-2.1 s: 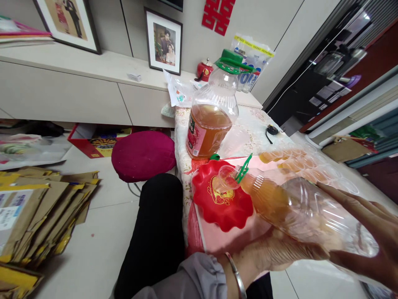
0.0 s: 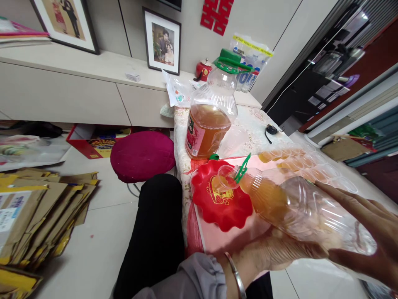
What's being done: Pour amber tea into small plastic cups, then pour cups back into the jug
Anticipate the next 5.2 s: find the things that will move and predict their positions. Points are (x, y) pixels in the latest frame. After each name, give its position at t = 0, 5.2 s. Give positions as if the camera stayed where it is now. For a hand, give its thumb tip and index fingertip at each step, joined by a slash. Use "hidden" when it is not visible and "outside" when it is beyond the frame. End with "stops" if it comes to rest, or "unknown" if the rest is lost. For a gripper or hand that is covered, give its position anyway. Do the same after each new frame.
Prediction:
open clear plastic jug with green handle: (300, 209) (355, 222)
right hand: (323, 231)/(318, 187) (318, 256)/(339, 213)

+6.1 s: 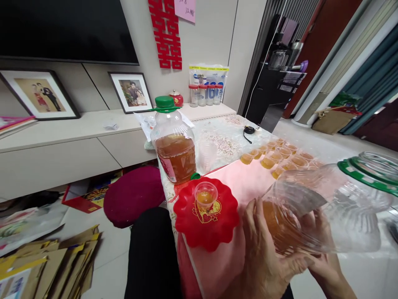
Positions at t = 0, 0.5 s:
left hand: (320, 263)/(261, 200) (199, 186)/(200, 182)

